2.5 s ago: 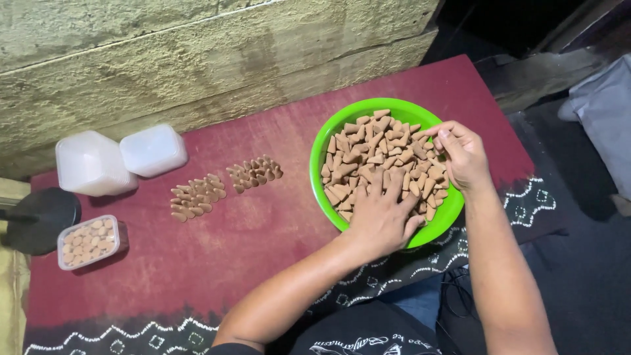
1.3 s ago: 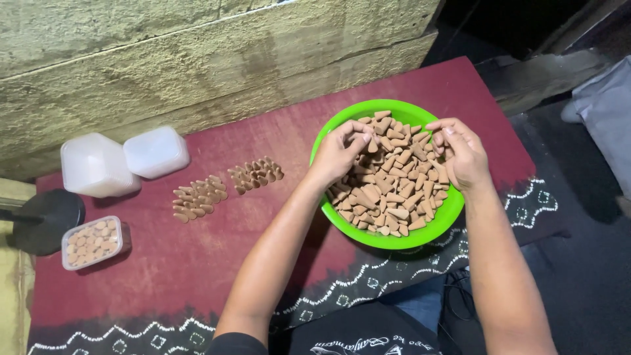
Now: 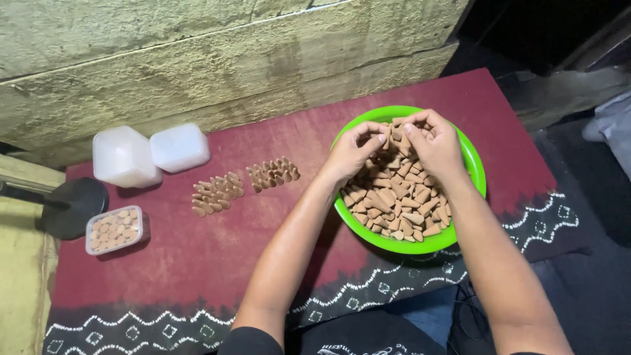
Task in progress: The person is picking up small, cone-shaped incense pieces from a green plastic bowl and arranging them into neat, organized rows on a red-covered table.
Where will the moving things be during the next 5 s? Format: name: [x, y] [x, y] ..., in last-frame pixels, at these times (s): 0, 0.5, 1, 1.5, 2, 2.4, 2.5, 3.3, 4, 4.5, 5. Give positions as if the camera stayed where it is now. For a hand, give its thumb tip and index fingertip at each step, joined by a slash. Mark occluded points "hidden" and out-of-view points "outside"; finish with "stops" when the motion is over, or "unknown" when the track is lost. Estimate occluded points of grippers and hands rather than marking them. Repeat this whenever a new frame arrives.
small brown incense cone: [385, 139] [388, 140] [389, 142] [390, 141] [298, 193] hidden hidden hidden hidden hidden hidden
small brown incense cone: [405, 141] [396, 143] [397, 144] [399, 141] [405, 136] [345, 141] hidden hidden hidden hidden hidden
left hand: [384, 135]/[387, 128] [387, 135]/[390, 129] [389, 138]/[392, 132] [389, 142]/[392, 133] [295, 191]/[304, 177] [227, 219]/[231, 208] [209, 205]/[211, 197] [217, 197]/[214, 194] [226, 200]/[220, 199] [226, 201]/[221, 197] [216, 197]/[210, 195]
right hand: [405, 123]/[404, 117] [401, 128]/[401, 123] [403, 128]/[401, 123] [404, 127]/[401, 124] [415, 121]/[413, 116] [349, 144]/[340, 131] [314, 151]/[307, 142] [235, 196]/[234, 191] [245, 196]/[239, 191] stops

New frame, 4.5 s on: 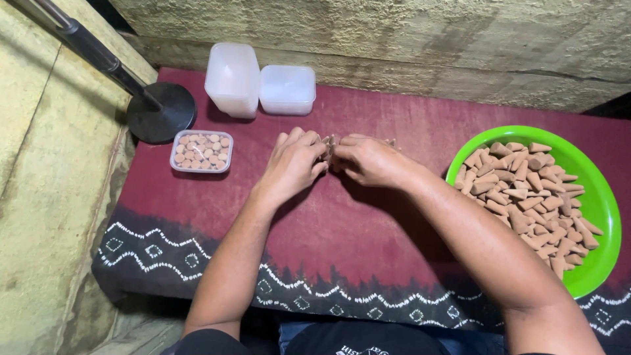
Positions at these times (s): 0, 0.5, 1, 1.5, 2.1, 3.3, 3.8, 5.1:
left hand: [324, 168]/[321, 162] [321, 161]/[317, 157] [334, 165]/[337, 151] [332, 163]/[333, 137] [304, 129]/[305, 130] [320, 170]/[320, 157] [322, 168]/[317, 161] [312, 135]/[301, 149]
right hand: [343, 171]/[340, 164] [345, 170]/[340, 164] [342, 149]/[339, 144] [341, 144]/[347, 148] [337, 166]/[342, 158] [341, 168]/[343, 157] [333, 166]/[337, 159] [341, 145]/[347, 150]

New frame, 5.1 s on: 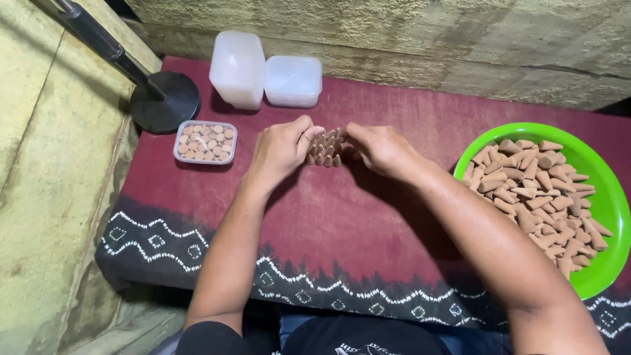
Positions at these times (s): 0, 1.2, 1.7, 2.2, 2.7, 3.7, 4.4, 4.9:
left hand: [318, 128]/[307, 142] [478, 228]/[476, 222] [480, 227]/[499, 216] [475, 228]/[487, 216] [473, 226]/[478, 217] [541, 157]/[535, 156] [528, 189]/[533, 185] [516, 194]/[519, 189]
right hand: [347, 139]/[352, 145] [566, 199]/[562, 178] [497, 245]/[531, 195] [523, 170]/[534, 142] [511, 222]/[511, 202] [560, 230]/[574, 207] [553, 213]/[563, 186] [512, 164]/[514, 150]

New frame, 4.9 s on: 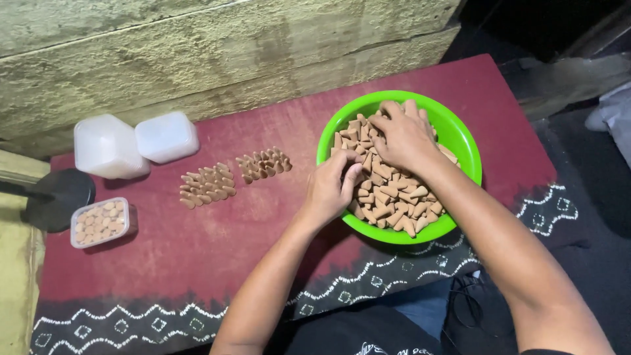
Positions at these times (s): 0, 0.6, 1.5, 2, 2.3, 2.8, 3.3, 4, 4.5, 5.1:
small brown incense cone: hidden hidden hidden hidden hidden hidden [336, 145] [352, 133] stops
left hand: [360, 167]/[362, 162] [357, 163]/[358, 157] [357, 163]/[358, 158] [358, 163]/[359, 159] [358, 165]/[360, 160] [354, 163]/[357, 158] [331, 148]/[336, 127] [352, 140]/[358, 115] [361, 152]/[367, 127] [356, 144]/[356, 118]
right hand: [373, 137]/[372, 125] [373, 142]/[374, 133] [380, 205]/[368, 173] [413, 153]/[414, 107] [416, 149]/[421, 119] [380, 208]/[375, 177] [398, 189]/[397, 164] [407, 160]/[408, 152] [396, 134]/[399, 124] [383, 128]/[379, 120]

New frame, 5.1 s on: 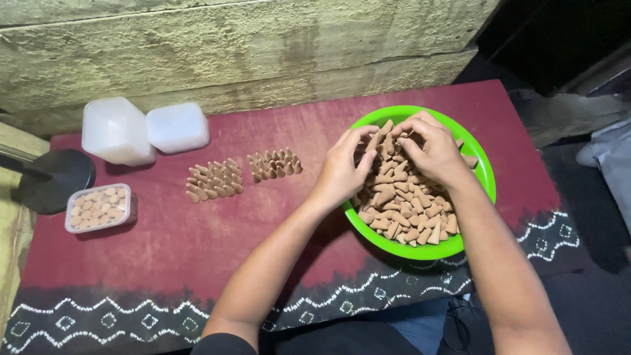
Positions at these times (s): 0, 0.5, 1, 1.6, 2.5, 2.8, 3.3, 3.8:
right hand: [399, 139]/[396, 131] [389, 143]/[389, 116] [390, 144]/[391, 120] [388, 145]/[390, 121] [387, 148]/[388, 124] [386, 149]/[387, 125] [387, 148]/[388, 124] [383, 151]/[383, 127]

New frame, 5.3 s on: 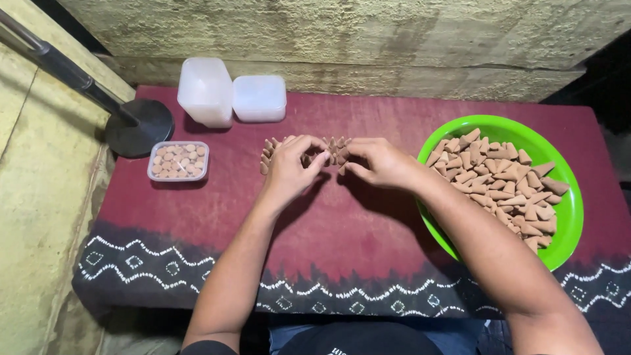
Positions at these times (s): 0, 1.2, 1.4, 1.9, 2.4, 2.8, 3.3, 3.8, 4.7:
left hand: [327, 154]/[325, 150] [327, 167]/[324, 165] [327, 167]/[323, 166] [329, 168]/[327, 161] [329, 171]/[326, 166] [327, 168]/[324, 166] stops

